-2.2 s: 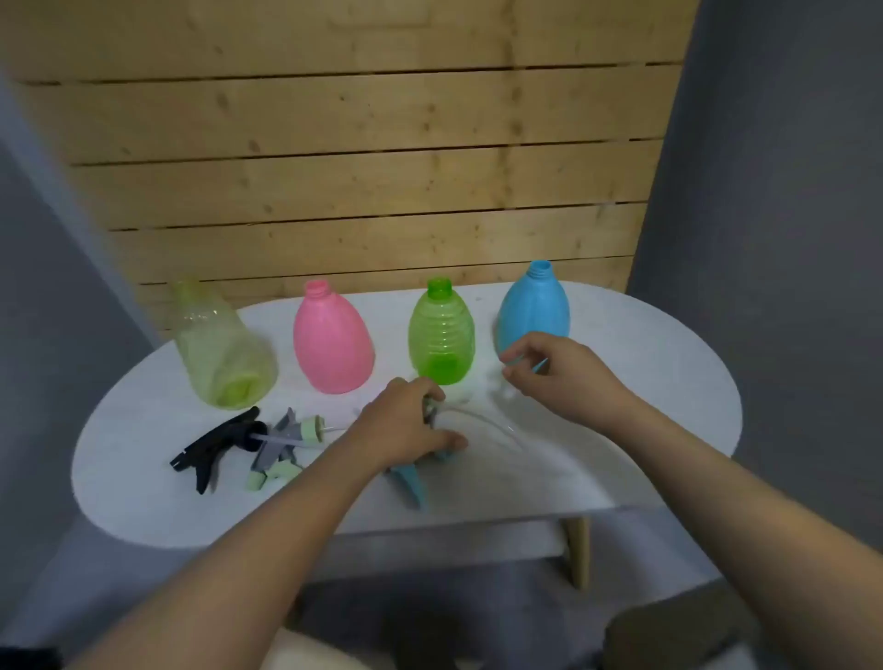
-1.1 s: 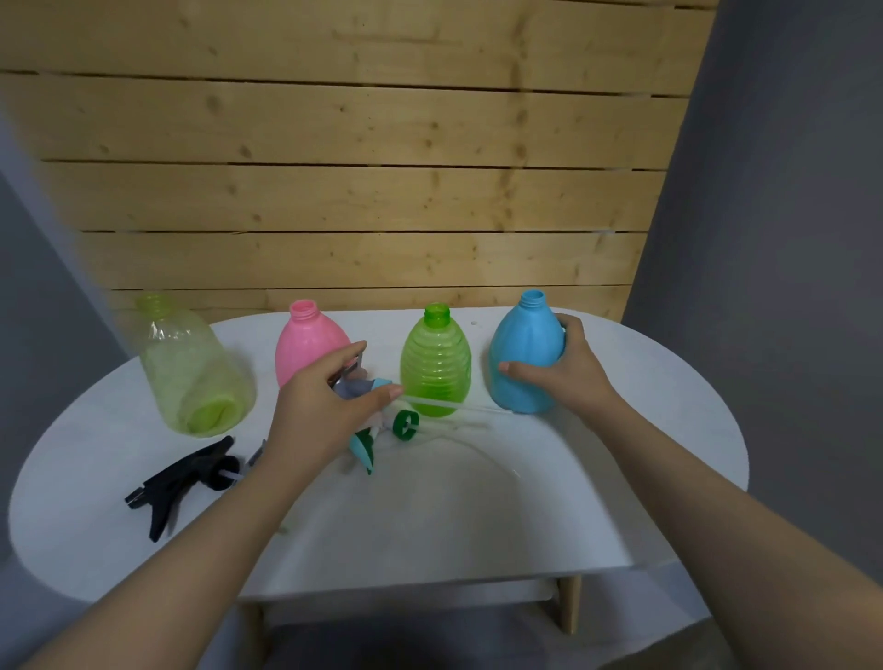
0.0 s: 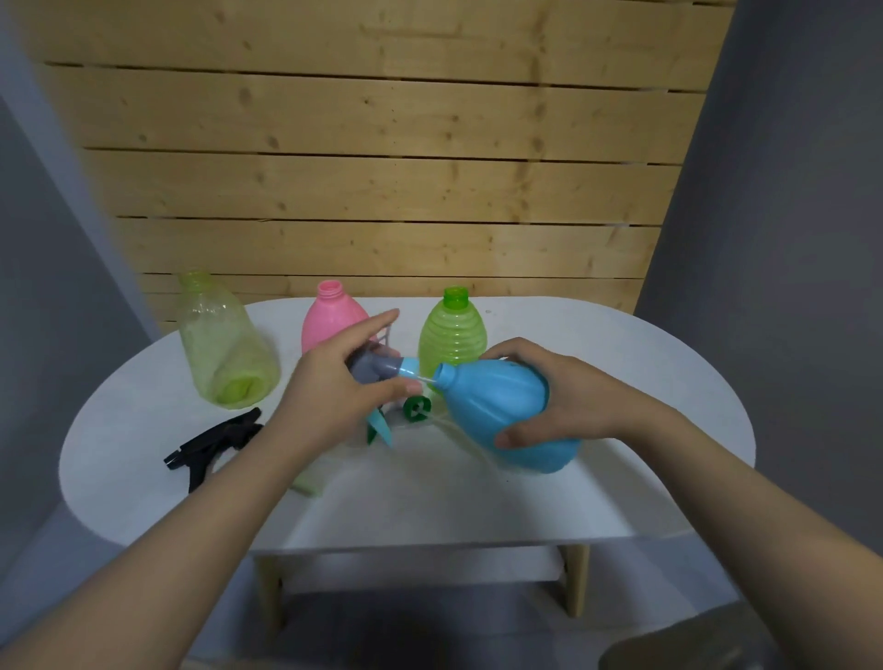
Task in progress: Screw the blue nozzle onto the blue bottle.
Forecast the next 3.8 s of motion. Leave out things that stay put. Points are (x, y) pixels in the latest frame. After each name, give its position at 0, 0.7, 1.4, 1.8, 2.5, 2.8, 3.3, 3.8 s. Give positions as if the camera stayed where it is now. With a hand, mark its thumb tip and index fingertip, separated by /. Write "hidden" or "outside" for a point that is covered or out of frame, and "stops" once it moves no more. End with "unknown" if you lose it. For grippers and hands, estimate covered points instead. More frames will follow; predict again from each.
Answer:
blue bottle: (505, 412) (496, 409) (471, 368) (478, 373) (482, 392) (466, 373) (456, 383) (453, 383)
blue and grey spray nozzle: (371, 380) (367, 411) (345, 410) (354, 406) (365, 386) (354, 388) (344, 390) (341, 389)
left hand: (422, 387)/(400, 309) (419, 389)/(420, 374) (394, 385)/(395, 364) (410, 405)/(395, 374) (407, 417)/(401, 373) (398, 406)/(385, 370) (389, 405)/(377, 374) (385, 403)/(373, 371)
right hand: (497, 439)/(480, 361) (503, 391)/(476, 346) (513, 386)/(494, 320) (513, 345)/(491, 359) (505, 345)/(483, 383) (508, 374)/(478, 372) (502, 379)/(482, 345) (504, 347)/(487, 322)

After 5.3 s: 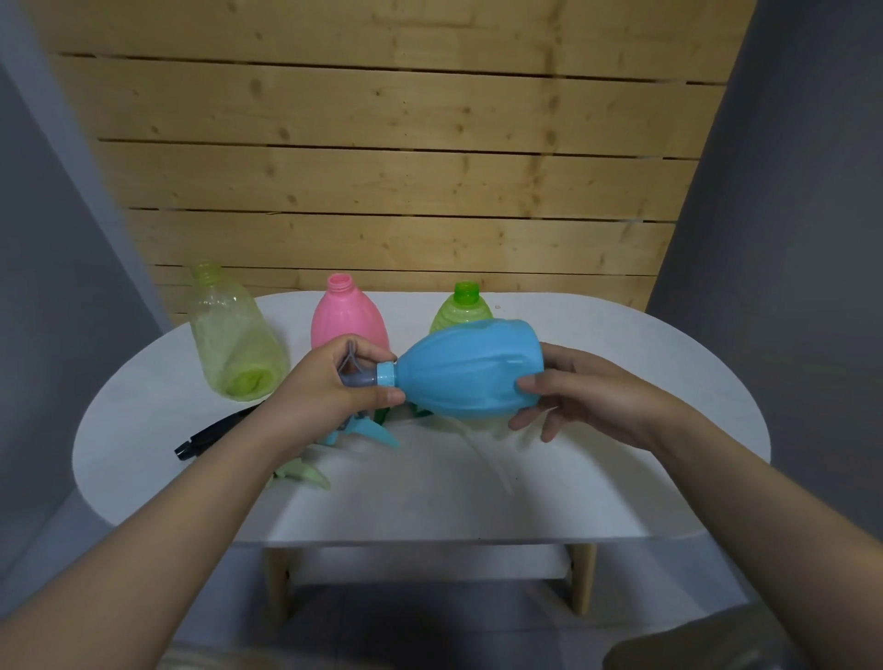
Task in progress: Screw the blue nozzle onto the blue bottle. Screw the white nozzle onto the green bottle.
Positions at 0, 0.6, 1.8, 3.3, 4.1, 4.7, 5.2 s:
blue bottle: (470, 369) (469, 379) (495, 374) (559, 336) (563, 328) stops
blue and grey spray nozzle: (357, 383) (355, 381) (371, 378) (562, 256) stops
green ribbed bottle: (462, 308) (462, 308) (462, 308) (462, 308) (503, 316) (500, 360) (517, 380)
white spray nozzle with green trigger: (381, 414) (381, 414) (381, 414) (381, 414) (381, 414) (381, 414) (405, 402)
left hand: (401, 397)/(391, 366) (399, 403)/(391, 365) (415, 397)/(406, 360) (469, 339)/(436, 298) (508, 326)/(468, 284) (449, 339)/(462, 325) (425, 398)/(424, 382)
right hand: (512, 375)/(493, 359) (509, 364)/(496, 367) (535, 345)/(508, 360) (543, 345)/(580, 307) (545, 354)/(551, 323) (488, 383)/(500, 331) (502, 398)/(523, 341)

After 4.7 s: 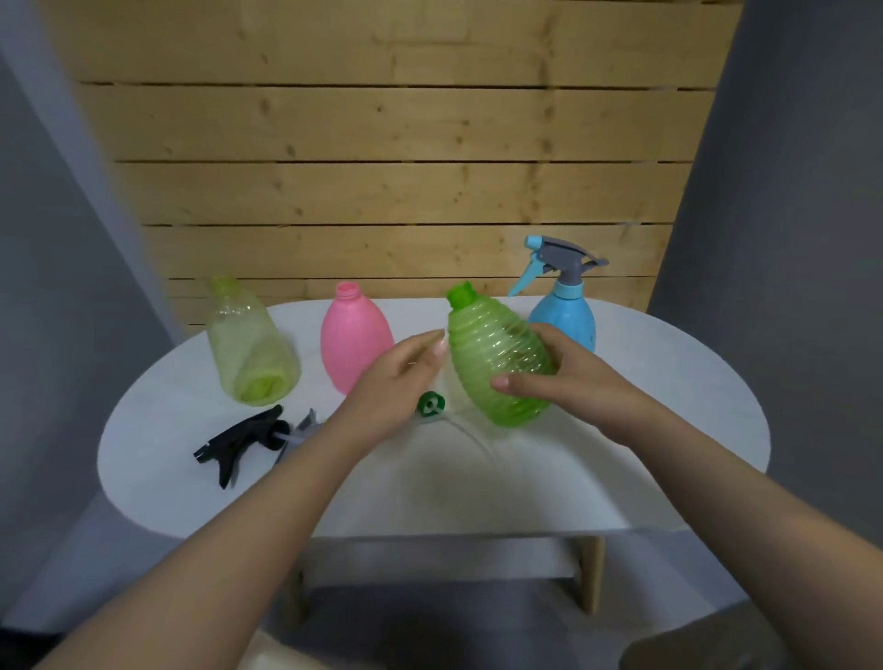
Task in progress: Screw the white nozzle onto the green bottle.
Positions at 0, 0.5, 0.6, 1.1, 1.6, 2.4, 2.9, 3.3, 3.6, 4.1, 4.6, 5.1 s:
green ribbed bottle: (498, 356) (516, 377) (518, 379) (542, 391) (545, 392) (532, 399) (512, 408) (528, 396) (535, 417) (520, 390) (522, 397) (520, 405)
white spray nozzle with green trigger: (421, 406) (411, 403) (411, 402) (414, 395) (330, 364) (342, 370) (397, 390) (407, 382) (418, 404) (403, 388) (405, 395) (402, 398)
left hand: (452, 340)/(464, 327) (431, 399)/(429, 384) (432, 401)/(431, 386) (444, 397)/(439, 370) (357, 355)/(350, 324) (373, 365)/(368, 336) (441, 390)/(439, 353) (447, 387)/(441, 358) (465, 412)/(461, 386) (444, 389)/(442, 367) (448, 401)/(444, 371) (444, 408)/(443, 377)
right hand: (490, 381)/(501, 332) (504, 396)/(524, 342) (507, 399)/(523, 345) (535, 414)/(541, 354) (548, 428)/(543, 352) (539, 435)/(527, 355) (520, 451)/(513, 360) (534, 431)/(517, 348) (549, 439)/(519, 372) (536, 397)/(532, 353) (548, 367)/(520, 367) (543, 352)/(520, 394)

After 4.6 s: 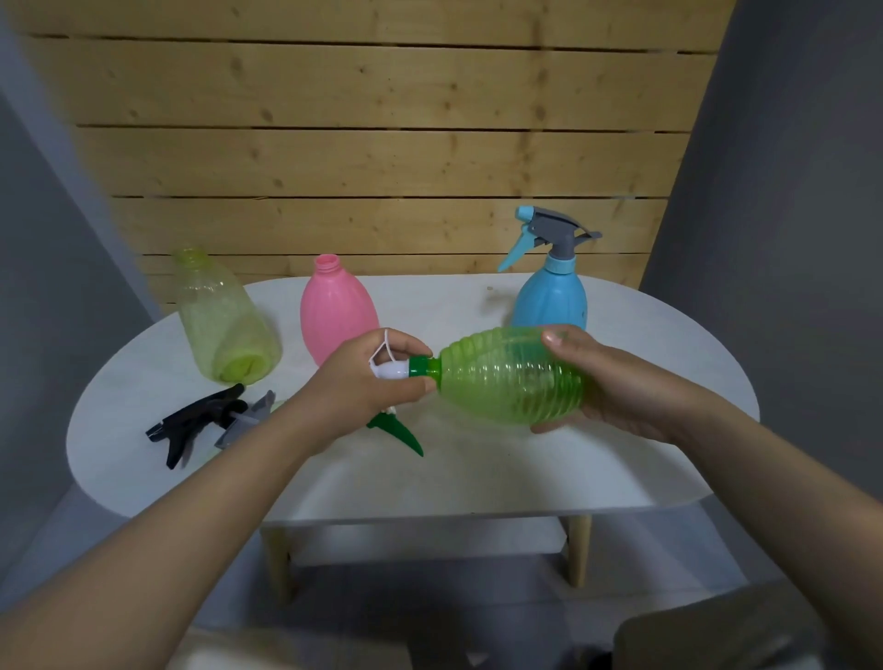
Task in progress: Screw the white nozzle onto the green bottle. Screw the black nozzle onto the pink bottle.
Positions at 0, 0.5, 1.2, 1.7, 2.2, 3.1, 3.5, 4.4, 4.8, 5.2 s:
green ribbed bottle: (510, 376) (508, 384) (495, 359) (502, 363) (505, 369) (465, 309) (443, 306) (444, 326) stops
white spray nozzle with green trigger: (389, 374) (385, 378) (377, 370) (377, 369) (377, 367) (400, 207) (412, 202) (433, 244) stops
grey and pale green spray nozzle: (247, 417) (247, 417) (247, 417) (247, 417) (247, 417) (247, 417) (247, 417) (247, 417) (247, 417) (211, 407)
left hand: (434, 380)/(430, 349) (430, 387)/(428, 355) (420, 371)/(416, 346) (424, 373)/(420, 348) (422, 376)/(414, 352) (467, 311)/(448, 292) (471, 312)/(429, 269) (436, 341)/(402, 317) (308, 390)/(294, 373) (308, 403)/(290, 377)
right hand: (538, 344)/(510, 345) (533, 328)/(509, 373) (533, 358)/(521, 313) (537, 346)/(517, 334) (539, 328)/(511, 353) (504, 334)/(471, 328) (508, 339)/(507, 336) (487, 350)/(481, 345) (383, 338)/(380, 330) (327, 337)/(377, 287)

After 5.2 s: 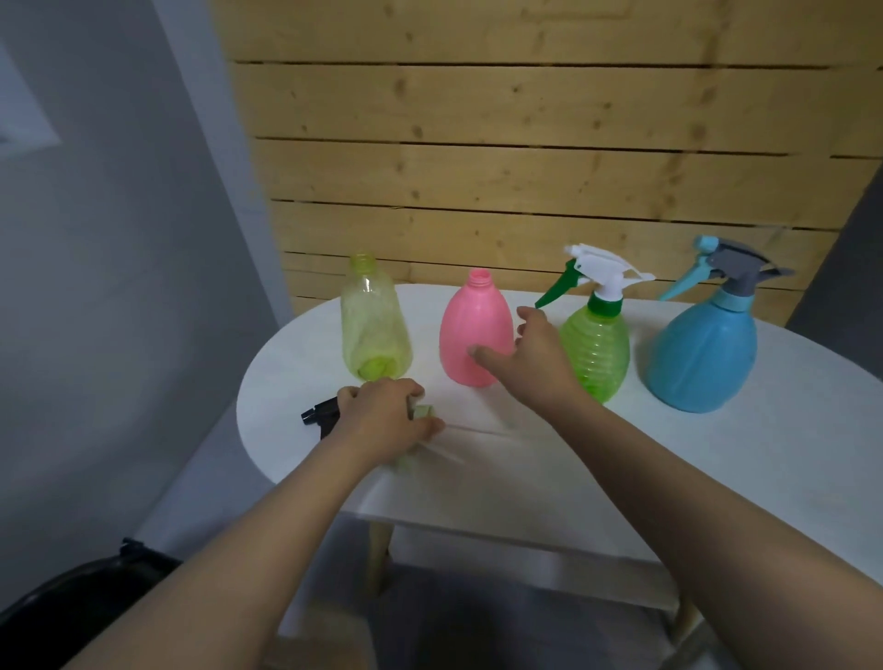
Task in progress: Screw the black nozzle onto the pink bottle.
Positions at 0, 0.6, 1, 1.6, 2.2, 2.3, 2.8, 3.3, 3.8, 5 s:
pink bottle: (476, 330) (456, 336) (514, 338) (756, 359) (790, 413) (778, 415) (759, 415) (739, 424) (707, 455) (688, 418)
grey and pale green spray nozzle: (414, 412) (395, 419) (435, 426) (607, 396) (496, 358) (492, 355) (489, 357) (499, 357) (572, 389) (368, 402)
left hand: (444, 411)/(424, 382) (444, 426)/(432, 388) (470, 434)/(457, 385) (585, 405)/(566, 336) (489, 334)/(451, 294) (487, 334)/(445, 293) (490, 340)/(450, 291) (503, 349)/(465, 287) (567, 398)/(548, 318) (393, 359)/(374, 375)
right hand: (471, 349)/(518, 304) (433, 354)/(477, 306) (486, 372)/(528, 287) (714, 383)/(754, 294) (772, 447)/(751, 340) (766, 456)/(742, 343) (742, 456)/(728, 342) (721, 461)/(707, 356) (691, 478)/(643, 377) (662, 409)/(649, 346)

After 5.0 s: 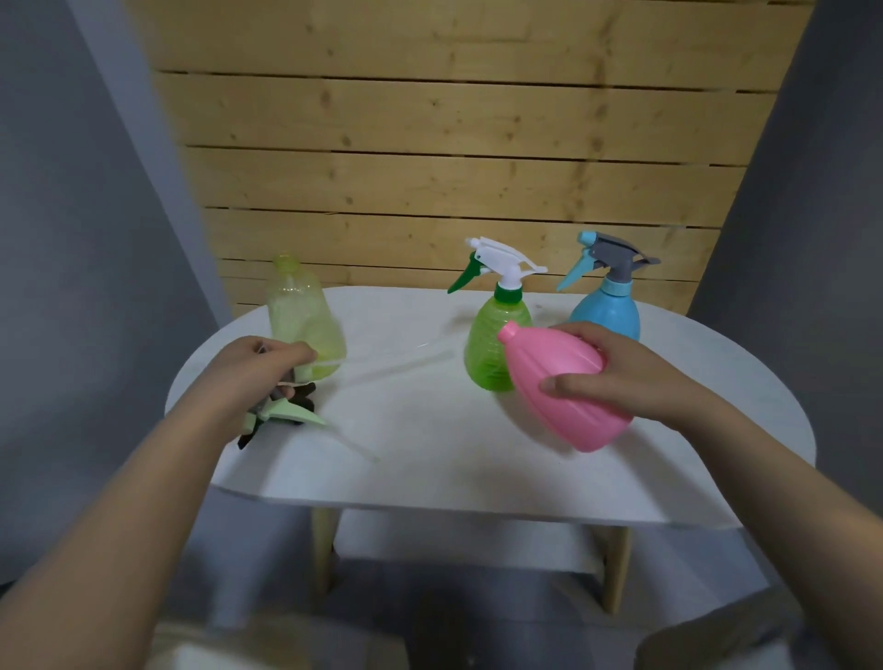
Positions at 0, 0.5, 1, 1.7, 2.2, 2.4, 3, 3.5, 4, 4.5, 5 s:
pink bottle: (566, 385) (508, 386) (451, 402) (430, 410) (464, 410) (474, 411) (494, 418) (509, 435) (480, 376) (470, 378) (465, 379)
grey and pale green spray nozzle: (276, 387) (338, 407) (350, 430) stops
black spray nozzle: (283, 405) (283, 405) (297, 389) (225, 402) (224, 369) (239, 365) (377, 385) (380, 417) (358, 396) stops
left hand: (313, 351)/(295, 368) (371, 382)/(336, 362) (309, 398)/(302, 380) (268, 411)/(259, 372) (272, 363)/(250, 332) (288, 362)/(263, 331) (419, 393)/(407, 343) (431, 415)/(433, 396) (410, 392)/(403, 370) (404, 401)/(396, 372) (400, 400)/(391, 370)
right hand: (545, 380)/(541, 328) (488, 381)/(491, 323) (430, 401)/(434, 346) (406, 414)/(408, 354) (457, 435)/(437, 356) (473, 436)/(449, 354) (481, 440)/(456, 356) (495, 419)/(465, 371) (512, 358)/(498, 347) (517, 389)/(495, 343) (519, 336)/(497, 323)

